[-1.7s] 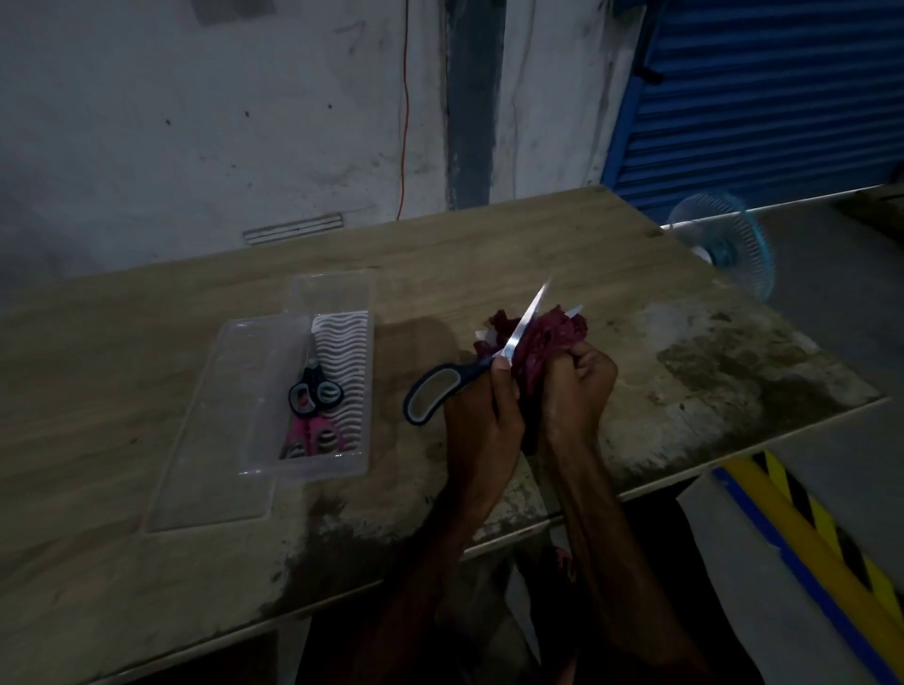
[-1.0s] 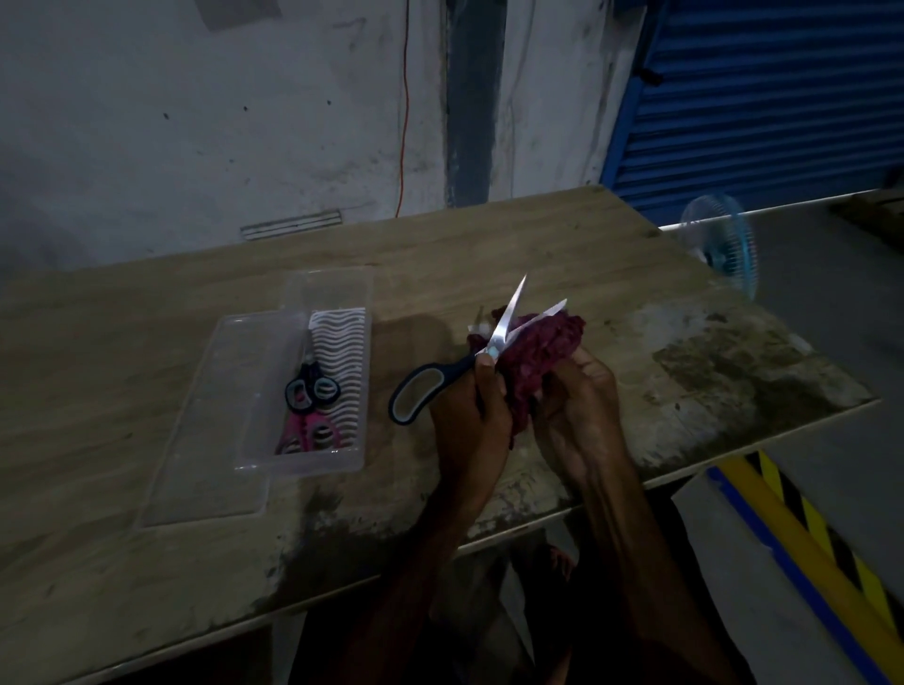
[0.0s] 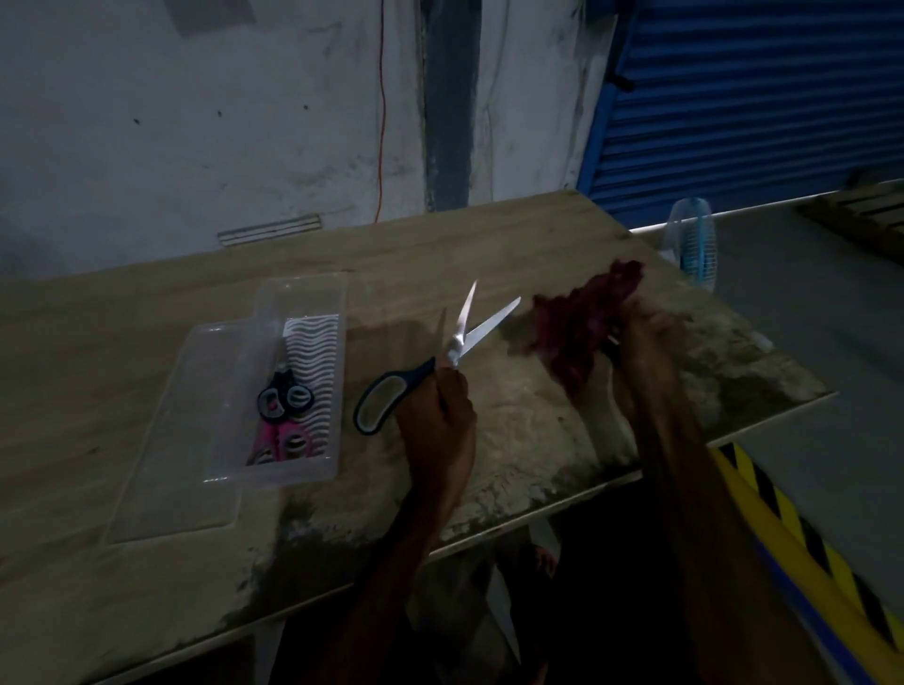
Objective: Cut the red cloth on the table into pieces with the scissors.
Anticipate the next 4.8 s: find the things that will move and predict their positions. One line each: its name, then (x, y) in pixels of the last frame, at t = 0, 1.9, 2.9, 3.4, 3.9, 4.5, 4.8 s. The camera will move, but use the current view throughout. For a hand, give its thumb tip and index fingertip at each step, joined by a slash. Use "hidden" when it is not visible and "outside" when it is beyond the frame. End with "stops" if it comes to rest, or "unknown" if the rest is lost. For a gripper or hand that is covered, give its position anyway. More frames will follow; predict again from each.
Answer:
large blue-handled scissors: (451, 354) (491, 362) (471, 347) (482, 411) (471, 405) stops
red cloth: (581, 321) (497, 362) (570, 367) (559, 347) (528, 356) (504, 339) (501, 325)
left hand: (443, 355)/(462, 404) (480, 393)/(491, 394) (473, 371)/(472, 389) (476, 423)/(487, 445) (498, 432)/(478, 447) (504, 431)/(454, 450) (505, 431)/(454, 449)
right hand: (591, 315)/(579, 304) (494, 359)/(490, 378) (619, 323)/(582, 321) (537, 354)/(534, 343) (508, 379)/(512, 361) (512, 364)/(494, 349) (518, 355)/(495, 327)

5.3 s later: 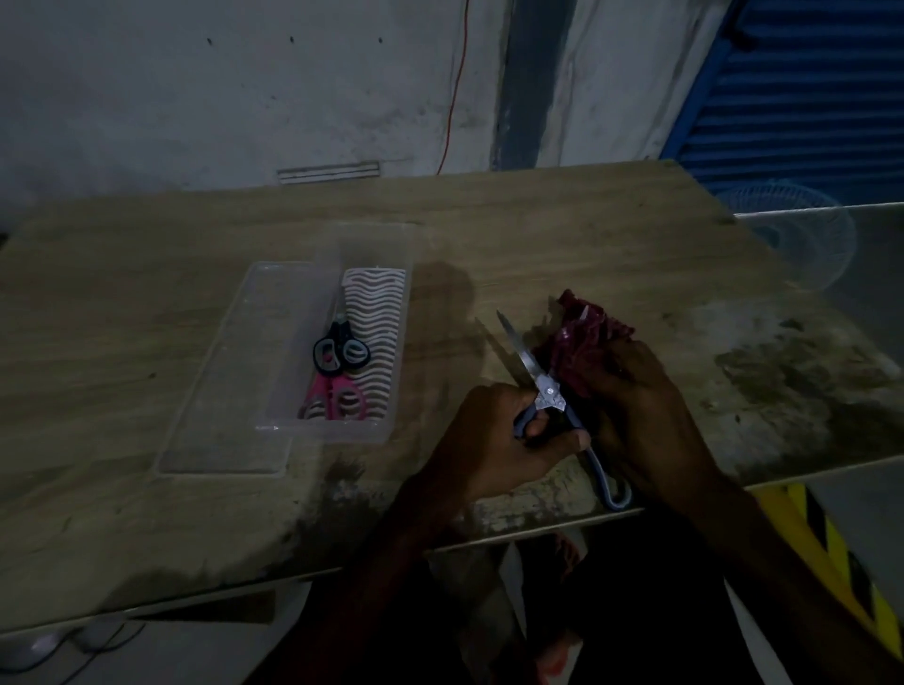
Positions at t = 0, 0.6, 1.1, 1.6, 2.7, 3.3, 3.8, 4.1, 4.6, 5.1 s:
red cloth: (583, 340) (651, 361) (654, 356) (633, 349) (599, 369) (600, 361) (625, 368) (607, 372) (622, 322) (634, 340)
left hand: (576, 430)/(516, 436) (587, 439)/(521, 439) (585, 431)/(517, 436) (584, 430)/(520, 440) (580, 429)/(517, 439) (584, 431)/(523, 439) (586, 436)/(523, 441) (591, 437)/(519, 440) stops
right hand: (587, 399)/(561, 360) (682, 357)/(665, 326) (616, 370)/(625, 361) (611, 358)/(620, 352) (585, 425)/(592, 395) (585, 408)/(591, 398) (647, 368)/(641, 353) (615, 398)/(609, 383) (638, 355)/(648, 347) (618, 427)/(630, 358)

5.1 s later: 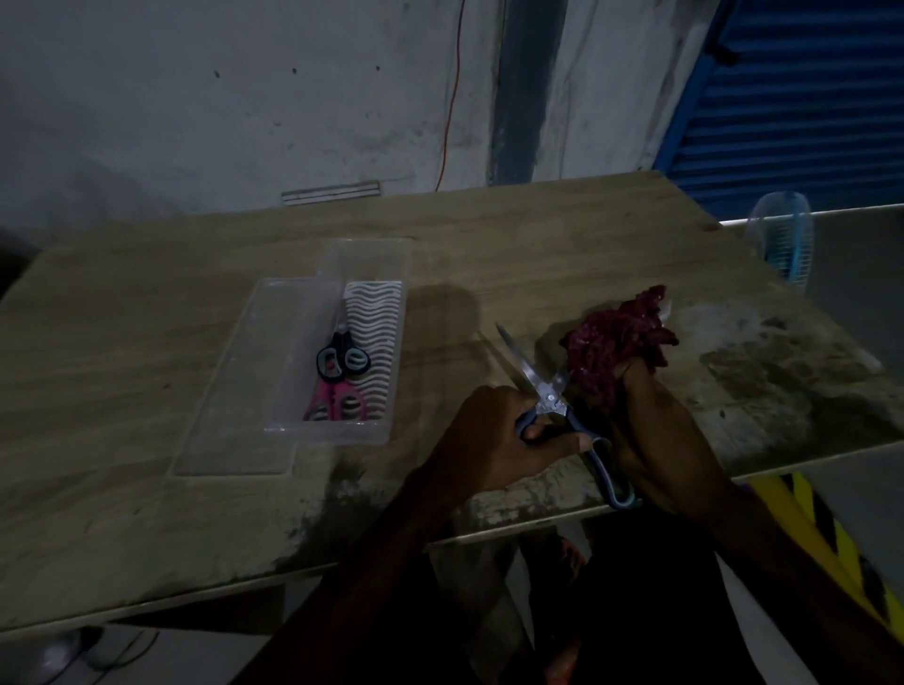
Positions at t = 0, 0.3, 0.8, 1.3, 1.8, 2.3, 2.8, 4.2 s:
red cloth: (616, 339) (623, 351) (653, 324) (607, 373) (624, 336) (630, 344) (614, 365) (621, 355)
left hand: (582, 434)/(515, 439) (581, 436)/(516, 438) (584, 436)/(511, 435) (575, 427)/(512, 428) (584, 426)/(518, 431) (585, 429)/(519, 436) (576, 421)/(518, 432) (585, 416)/(514, 430)
right hand: (605, 422)/(612, 356) (612, 428)/(610, 379) (648, 341)/(671, 301) (586, 433)/(587, 404) (605, 390)/(619, 366) (620, 369)/(636, 343) (585, 414)/(593, 387) (600, 392)/(616, 394)

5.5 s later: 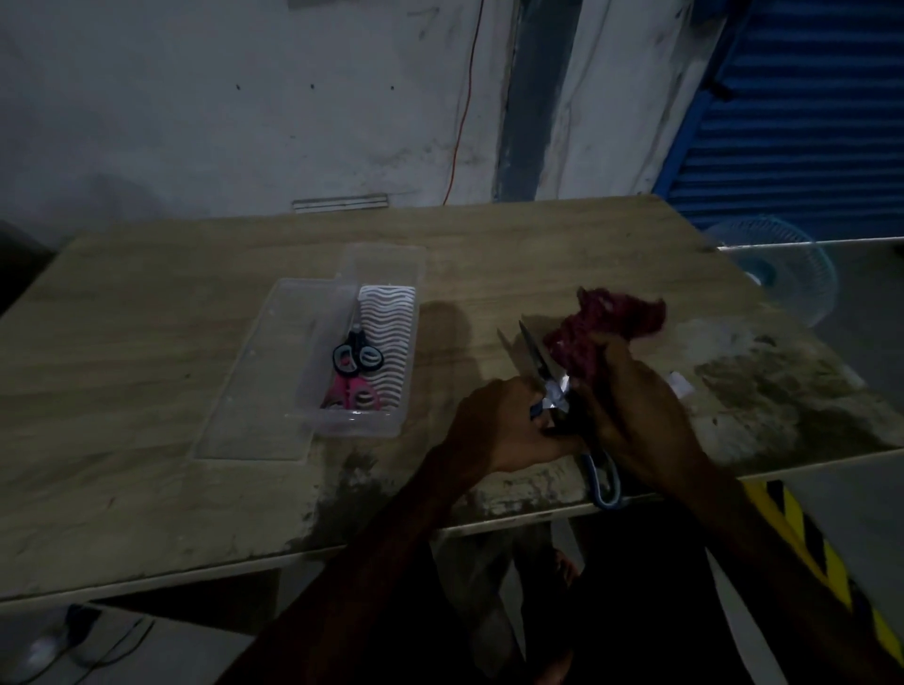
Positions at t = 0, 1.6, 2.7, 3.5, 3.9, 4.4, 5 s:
large blue-handled scissors: (557, 400) (558, 417) (564, 420) stops
red cloth: (599, 329) (577, 329) (579, 358) (589, 357) (585, 363) (606, 338) (574, 338)
left hand: (583, 435)/(533, 433) (593, 446)/(537, 437) (601, 450)/(533, 437) (606, 454)/(546, 439) stops
right hand: (584, 391)/(583, 351) (570, 390)/(557, 362) (601, 424)/(583, 389) (620, 399)/(585, 375) (612, 392)/(603, 387) (596, 371)/(597, 364) (564, 368)/(570, 366)

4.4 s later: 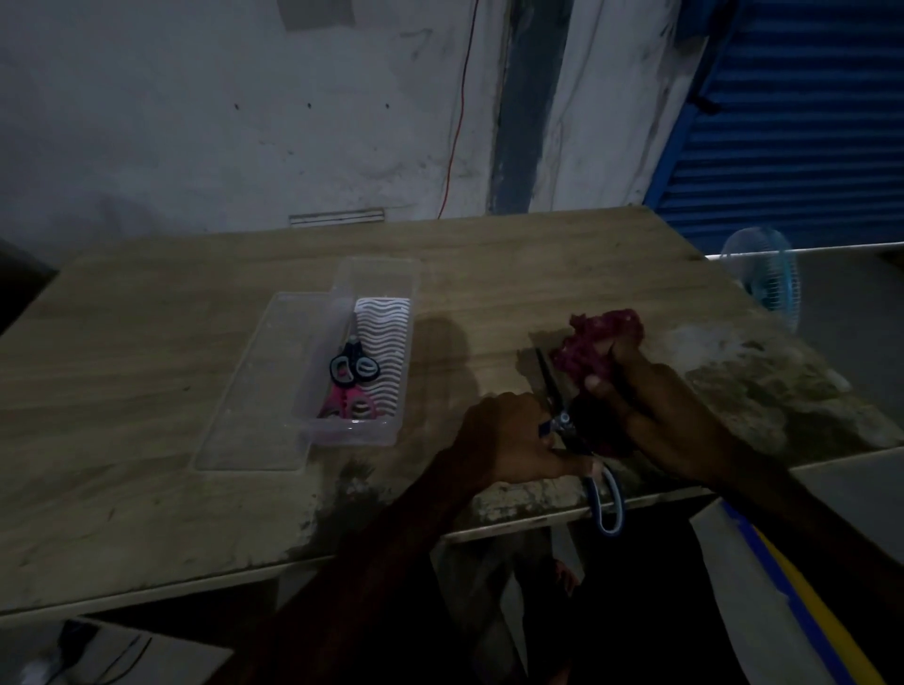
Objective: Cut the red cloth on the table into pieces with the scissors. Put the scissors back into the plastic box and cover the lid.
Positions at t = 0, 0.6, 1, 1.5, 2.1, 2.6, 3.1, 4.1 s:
large blue-handled scissors: (562, 421) (559, 422) (558, 424) (560, 415) (538, 390) (529, 382) (480, 338) (446, 321)
red cloth: (595, 345) (565, 345) (564, 342) (616, 298) (697, 242) (639, 336) stops
clear plastic box: (363, 353) (363, 353) (363, 353) (363, 353) (363, 353) (363, 353) (363, 353) (396, 345)
left hand: (599, 463)/(524, 447) (599, 460)/(543, 445) (600, 460)/(544, 440) (594, 459)/(520, 446) (584, 413)/(540, 442) (562, 405)/(532, 428) (464, 341)/(465, 358) (377, 368)/(353, 391)
right hand: (586, 377)/(587, 370) (556, 374)/(562, 373) (557, 370)/(558, 370) (624, 285)/(624, 280) (670, 277)/(655, 244) (585, 373)/(582, 384) (514, 393)/(509, 384) (475, 371)/(470, 369)

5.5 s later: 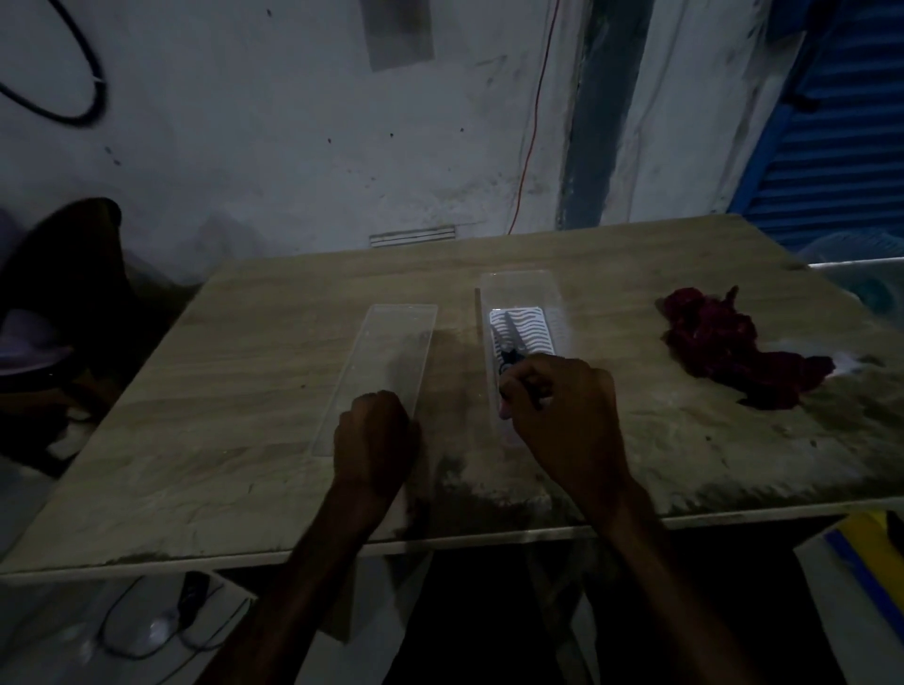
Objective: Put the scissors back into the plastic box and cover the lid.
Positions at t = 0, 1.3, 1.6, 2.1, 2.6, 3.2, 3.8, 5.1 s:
large blue-handled scissors: (514, 353) (538, 366) stops
clear plastic lid: (381, 373) (528, 340) (532, 341) (532, 343) (535, 348) (533, 350) (528, 356) (513, 348)
left hand: (411, 415)/(394, 419) (492, 369)/(491, 373) (498, 398)/(494, 393) (500, 406)/(500, 397) (502, 408)/(499, 399) (484, 417)/(484, 413) (480, 277)/(474, 284) (475, 355)/(465, 363)
right hand: (509, 379)/(506, 392) (583, 373)/(595, 372) (582, 389)/(592, 394) (588, 403)/(590, 398) (596, 407)/(600, 406) (589, 400)/(600, 384) (515, 330)/(545, 298) (525, 349)/(556, 354)

